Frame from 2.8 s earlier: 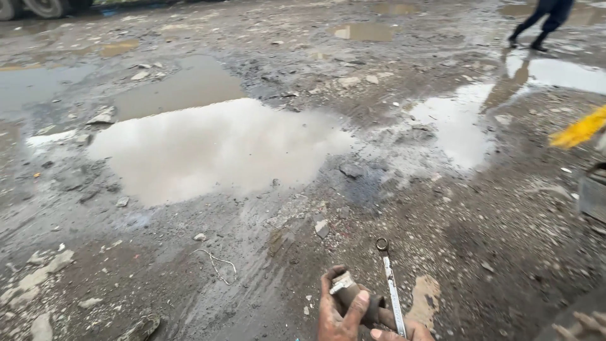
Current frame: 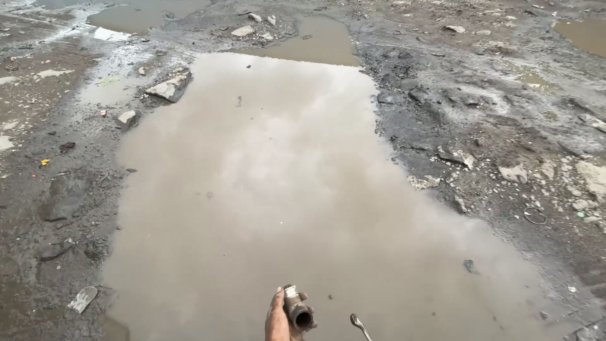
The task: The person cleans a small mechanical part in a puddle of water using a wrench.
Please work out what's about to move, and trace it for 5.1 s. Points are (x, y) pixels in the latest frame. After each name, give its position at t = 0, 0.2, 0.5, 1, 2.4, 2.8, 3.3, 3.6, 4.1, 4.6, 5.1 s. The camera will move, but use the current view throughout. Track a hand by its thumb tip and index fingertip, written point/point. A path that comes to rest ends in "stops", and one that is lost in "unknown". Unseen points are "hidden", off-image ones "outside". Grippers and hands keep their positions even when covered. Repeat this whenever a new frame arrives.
black elbow hose with metal clamp: (296, 307) (283, 281) (279, 251) (241, 247) (317, 260) (269, 247) (222, 244) (276, 235) (296, 248) (314, 263) (314, 266)
silver ring wrench: hidden (350, 293) (328, 257) (375, 272) (356, 290) (362, 327) (352, 304) (349, 293) (346, 272) (330, 282) (328, 284)
left hand: (277, 288)/(289, 286) (269, 263)/(278, 263) (281, 252)/(278, 240) (260, 252)/(253, 237) (319, 257)/(322, 247) (263, 242)/(261, 233) (218, 242)/(210, 237) (268, 234)/(264, 232) (287, 242)/(283, 239) (307, 258)/(305, 245) (306, 254)/(305, 246)

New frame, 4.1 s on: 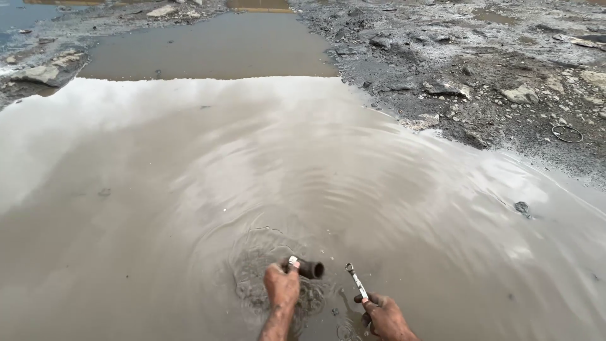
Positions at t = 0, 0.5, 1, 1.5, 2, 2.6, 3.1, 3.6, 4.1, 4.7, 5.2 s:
black elbow hose with metal clamp: (303, 268) (327, 278) (327, 280) (315, 279) (309, 281) (299, 278) (224, 273) (206, 278) (275, 264) (339, 269) (333, 270)
silver ring wrench: (360, 286) (347, 299) (345, 300) (334, 295) (330, 297) (325, 300) (368, 291) (363, 294) (358, 287) stops
left hand: (293, 263)/(287, 261) (319, 274)/(314, 260) (317, 268)/(314, 261) (314, 270)/(306, 265) (308, 270)/(299, 264) (300, 270)/(293, 260) (225, 266)/(214, 262) (205, 275)/(193, 277) (271, 257)/(265, 256) (333, 261)/(327, 251) (332, 262)/(324, 255)
right hand: (363, 300)/(355, 303) (351, 308)/(349, 307) (346, 311)/(341, 306) (340, 303)/(337, 304) (341, 310)/(330, 295) (338, 310)/(331, 304) (378, 309)/(375, 307) (379, 314)/(372, 315) (375, 305)/(368, 300) (362, 292)/(356, 288) (361, 295)/(357, 292)

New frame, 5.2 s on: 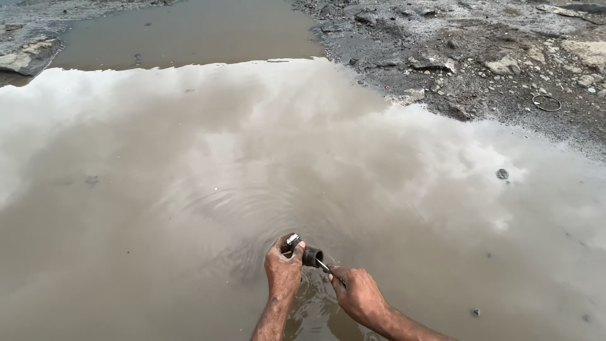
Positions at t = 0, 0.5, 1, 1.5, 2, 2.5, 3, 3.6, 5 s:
black elbow hose with metal clamp: (304, 253) (304, 255) (299, 254) (289, 253) (189, 241) (169, 248) (243, 216) (217, 233) (251, 227)
silver ring wrench: (326, 268) (320, 270) (319, 267) (311, 268) (311, 258) (312, 263) (309, 245) (316, 252) (333, 249)
left hand: (302, 245)/(294, 237) (298, 250)/(293, 240) (294, 247)/(285, 237) (283, 245)/(276, 235) (185, 248)/(182, 227) (170, 244)/(157, 242) (242, 215)/(244, 213) (216, 230)/(208, 216) (245, 223)/(246, 220)
right hand: (331, 278)/(328, 274) (331, 277)/(326, 280) (338, 281)/(330, 267) (322, 275)/(319, 282) (324, 270)/(319, 275) (327, 274)/(321, 277) (322, 260)/(316, 265) (330, 269)/(322, 270) (335, 265)/(334, 268)

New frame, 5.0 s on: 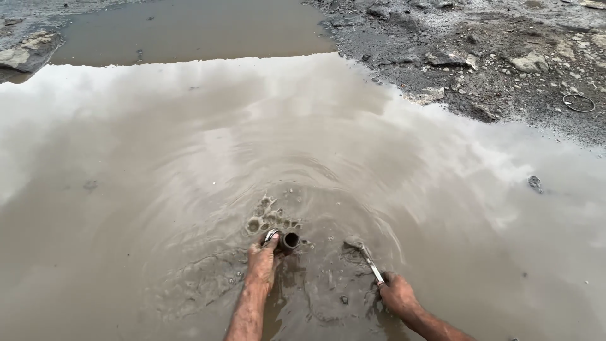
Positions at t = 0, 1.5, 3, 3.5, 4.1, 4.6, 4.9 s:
black elbow hose with metal clamp: (282, 242) (303, 252) (301, 263) (301, 262) (304, 264) (309, 267) (310, 266)
silver ring wrench: (373, 267) (331, 275) (324, 280) (325, 280) (326, 281) (327, 279) (331, 279)
left hand: (276, 237)/(276, 233) (303, 235)/(296, 231) (287, 241)/(293, 246) (291, 248)/(296, 247) (297, 252)/(296, 247) (304, 257)/(302, 253) (306, 257)/(305, 244)
right hand: (376, 287)/(374, 289) (345, 292)/(349, 297) (336, 293)/(325, 282) (339, 286)/(324, 278) (339, 289)/(327, 276) (346, 300)/(328, 273) (341, 287)/(328, 278)

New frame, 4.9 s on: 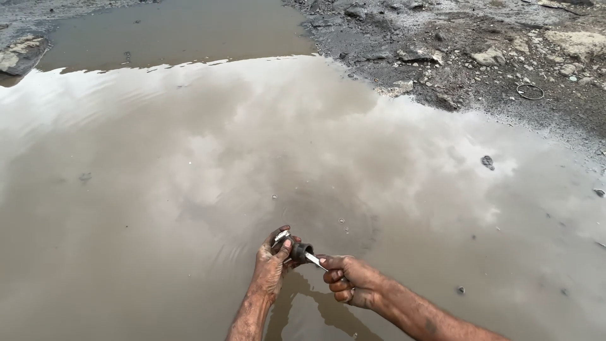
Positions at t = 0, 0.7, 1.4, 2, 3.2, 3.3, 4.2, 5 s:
black elbow hose with metal clamp: (294, 248) (289, 250) (284, 245) (283, 249) (275, 244) (277, 245) (285, 242) (277, 247)
silver ring wrench: (314, 260) (313, 260) (315, 261) (318, 267) (326, 257) (326, 256) (312, 262) (312, 262)
left hand: (290, 239)/(289, 230) (283, 239)/(283, 228) (282, 238)/(280, 226) (279, 239)/(277, 228) (263, 235)/(276, 232) (264, 235)/(277, 231) (275, 234)/(275, 224) (270, 240)/(267, 235)
right hand: (324, 265)/(312, 259) (327, 265)/(312, 263) (327, 267)/(316, 258) (335, 275)/(326, 268) (342, 269)/(333, 261) (340, 268)/(333, 260) (328, 269)/(316, 278) (333, 273)/(325, 273)

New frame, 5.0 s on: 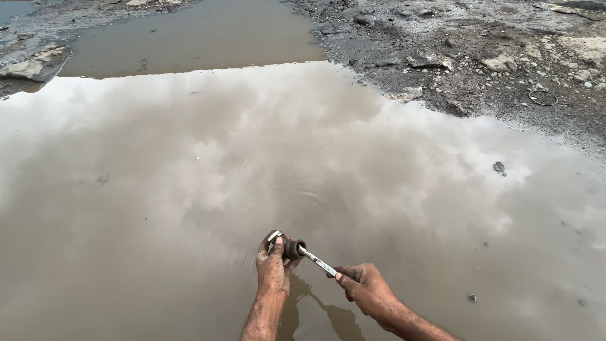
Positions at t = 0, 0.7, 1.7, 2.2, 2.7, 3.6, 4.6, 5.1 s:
black elbow hose with metal clamp: (287, 247) (229, 237) (221, 243) (222, 242) (253, 244) (365, 246) (551, 247) outside
silver ring wrench: (321, 264) (318, 277) (317, 288) (315, 292) (323, 292) (391, 238) (596, 245) outside
left hand: (280, 240)/(278, 235) (227, 239)/(218, 230) (216, 248)/(206, 239) (215, 242)/(212, 246) (245, 243)/(239, 234) (356, 243)/(353, 226) (593, 201)/(558, 227) outside
right hand: (342, 276)/(333, 276) (339, 288)/(332, 294) (338, 300)/(332, 305) (336, 304)/(330, 308) (345, 306)/(338, 309) (393, 255)/(388, 260) (562, 260)/(555, 262) outside

